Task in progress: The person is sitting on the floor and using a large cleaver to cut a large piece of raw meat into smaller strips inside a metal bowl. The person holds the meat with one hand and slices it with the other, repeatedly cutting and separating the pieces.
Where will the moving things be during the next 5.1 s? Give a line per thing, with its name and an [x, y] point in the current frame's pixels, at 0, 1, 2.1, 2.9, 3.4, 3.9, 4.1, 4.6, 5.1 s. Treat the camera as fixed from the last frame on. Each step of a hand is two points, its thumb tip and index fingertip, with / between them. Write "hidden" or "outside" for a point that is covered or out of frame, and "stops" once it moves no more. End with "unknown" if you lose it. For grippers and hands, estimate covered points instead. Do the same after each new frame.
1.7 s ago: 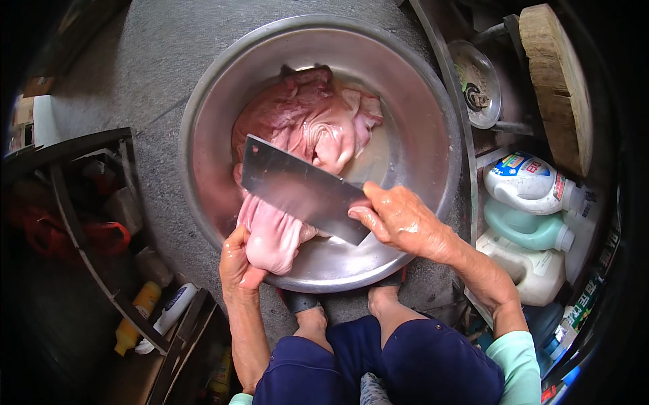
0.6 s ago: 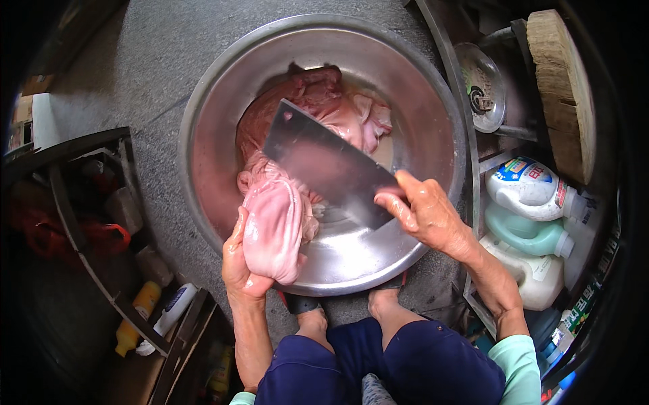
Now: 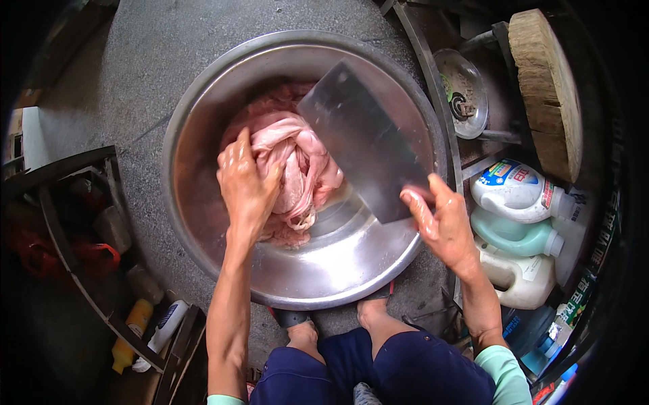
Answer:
steel cleaver: [367, 144] [299, 181] [308, 183] [344, 156] [333, 160] [333, 172] [351, 153] [335, 143] [348, 145]
large piece of raw pink meat: [289, 164] [300, 159] [323, 162] [311, 183] [307, 189] [304, 190] [311, 182] [313, 184] [317, 184]
left hand: [269, 163]/[248, 132] [277, 209]/[265, 197] [278, 222]/[272, 222] [275, 193]/[277, 194] [264, 211]/[272, 202] [250, 229]/[259, 234] [271, 220]/[257, 213] [269, 214]/[266, 211] [269, 207]/[271, 195]
right hand: [407, 198]/[422, 199] [355, 198]/[366, 191] [372, 200]/[386, 189] [384, 187]/[402, 182] [375, 185]/[396, 176] [373, 196]/[393, 190] [391, 184]/[410, 179] [371, 170]/[394, 166] [384, 175]/[404, 170]

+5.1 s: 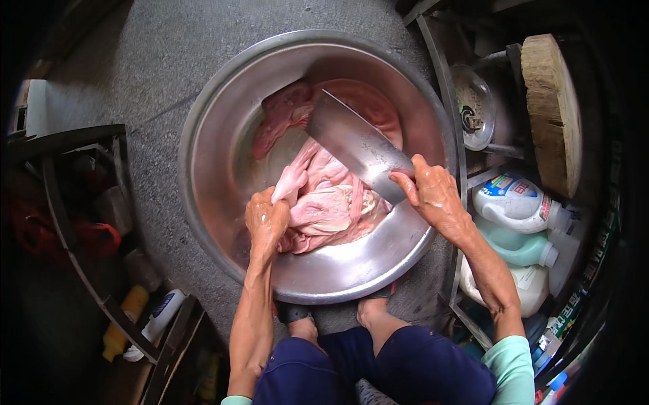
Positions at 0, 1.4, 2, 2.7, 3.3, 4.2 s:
steel cleaver: [361, 146] [356, 144] [372, 125] [359, 123] [375, 128] [351, 152]
large piece of raw pink meat: [327, 182] [326, 176] [304, 169] [317, 172] [320, 177] [312, 177]
left hand: [278, 201]/[279, 190] [284, 195]/[297, 185] [253, 162]/[269, 139] [281, 179]/[259, 161] [297, 155]/[291, 149] [278, 145]/[290, 138]
right hand: [393, 177]/[412, 174] [390, 174]/[410, 171] [404, 183]/[416, 177] [390, 160]/[410, 160] [406, 174]/[424, 174] [385, 191]/[403, 189]

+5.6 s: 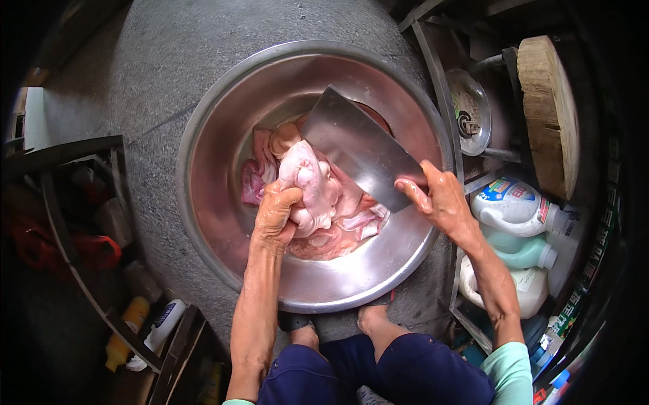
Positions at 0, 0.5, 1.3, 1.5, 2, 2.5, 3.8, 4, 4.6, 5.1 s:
steel cleaver: [363, 149] [362, 164] [359, 170] [360, 170] [358, 171] [369, 167] [327, 200] [342, 202] [358, 189] [348, 193]
large piece of raw pink meat: [314, 187] [314, 188] [315, 192] [317, 192] [319, 194] [311, 189] [329, 155] [325, 148] [300, 185] [290, 188]
left hand: [302, 192]/[306, 180] [291, 194]/[297, 175] [285, 178]/[288, 153] [284, 183]/[294, 158] [297, 197]/[302, 191] [293, 215]/[302, 197] [279, 207]/[274, 197] [281, 205]/[278, 193] [271, 197]/[277, 180] [267, 195]/[273, 180]
right hand: [400, 183]/[420, 182] [399, 203]/[414, 200] [392, 204]/[412, 205] [393, 205]/[411, 206] [393, 207]/[410, 206] [402, 209]/[412, 209] [379, 245]/[401, 237] [383, 243]/[405, 237] [387, 235]/[402, 229] [379, 241]/[396, 235]

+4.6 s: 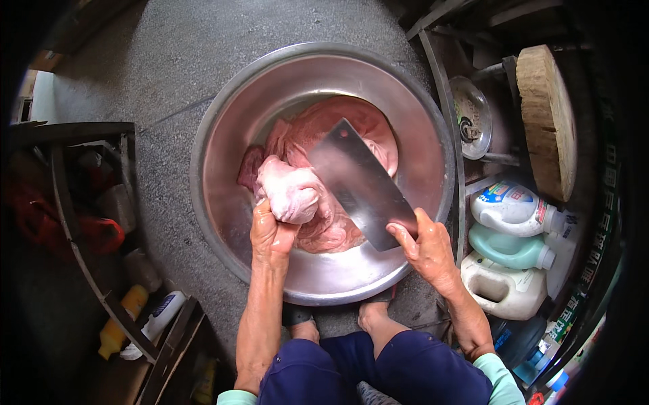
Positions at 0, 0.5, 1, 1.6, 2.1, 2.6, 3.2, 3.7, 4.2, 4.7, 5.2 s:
steel cleaver: [363, 184] [353, 188] [350, 186] [359, 189] [356, 186] [373, 173] [355, 174] [381, 170] [334, 151] [313, 156] [304, 158]
large piece of raw pink meat: [306, 180] [298, 182] [292, 181] [302, 186] [296, 188] [307, 179] [303, 197] [315, 180] [317, 193] [330, 212] [319, 208]
left hand: [278, 191]/[284, 175] [274, 187]/[281, 173] [276, 190]/[286, 173] [272, 183]/[278, 169] [277, 184]/[282, 187] [298, 178]/[279, 157] [296, 203]/[295, 181] [294, 222]/[304, 195] [296, 217]/[298, 195] [311, 236]/[323, 220] [288, 224]/[300, 201]
right hand: [390, 229]/[404, 225] [382, 235]/[398, 230] [379, 237]/[395, 230] [391, 230]/[408, 224] [390, 234]/[412, 228] [398, 219]/[409, 214] [400, 231]/[421, 225] [412, 208]/[430, 203] [383, 184]/[382, 159] [317, 210]/[286, 197] [345, 201]/[347, 170]

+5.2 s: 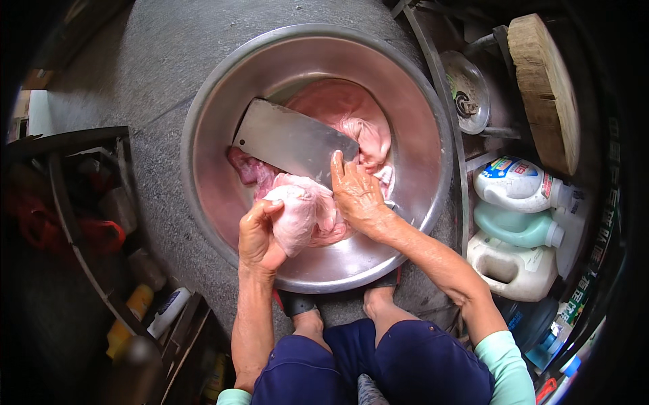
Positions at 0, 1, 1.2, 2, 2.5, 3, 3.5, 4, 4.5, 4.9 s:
steel cleaver: [298, 142] [349, 165] [321, 200] [335, 170] [328, 194] [360, 172] [341, 195] [327, 202] [324, 211] [362, 190]
large piece of raw pink meat: [314, 190] [312, 183] [318, 158] [304, 192] [323, 146] [296, 171] [290, 142] [313, 142] [313, 142] [293, 165]
left hand: [283, 208]/[295, 185] [293, 224]/[309, 203] [289, 226]/[301, 210] [277, 213]/[283, 203] [283, 210]/[281, 204] [270, 214]/[266, 205] [270, 208]/[262, 194] [263, 204]/[257, 196] [261, 209]/[263, 187] [247, 204]/[245, 185]
right hand: [344, 183]/[343, 152] [398, 204]/[400, 202] [385, 230]/[384, 226] [387, 217]/[386, 217] [379, 234]/[380, 233] [402, 234]/[402, 236] [389, 249]/[393, 254] [378, 256]/[383, 257] [378, 270]/[378, 261] [391, 250]/[391, 253]

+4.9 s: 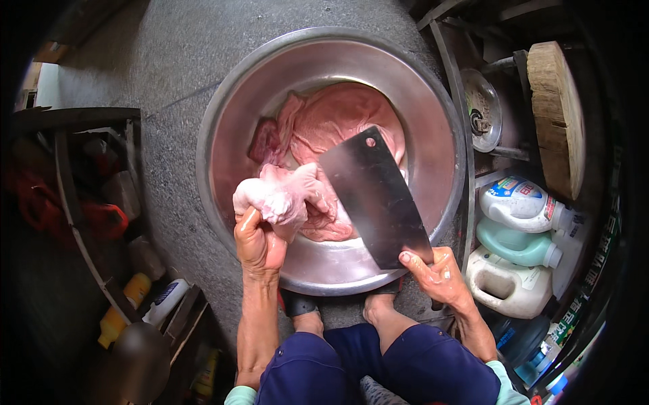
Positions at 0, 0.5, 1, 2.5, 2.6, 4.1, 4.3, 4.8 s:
steel cleaver: [377, 198] [367, 196] [353, 206] [371, 205] [372, 203] [373, 191] [342, 215] [344, 209]
large piece of raw pink meat: [309, 167] [306, 171] [304, 151] [307, 172] [305, 170] [301, 176] [324, 160] [323, 161]
left hand: [259, 202]/[259, 183] [263, 202]/[267, 182] [265, 204]/[274, 193] [234, 208]/[258, 188] [233, 206]/[259, 187] [299, 234]/[304, 205] [301, 236]/[304, 204] [290, 236]/[298, 210]
right hand: [399, 259]/[397, 261] [391, 251]/[391, 254] [396, 255]/[399, 254] [392, 257]/[399, 269] [395, 253]/[403, 270] [417, 247]/[414, 243] [399, 260]/[398, 254] [402, 252]/[400, 245]

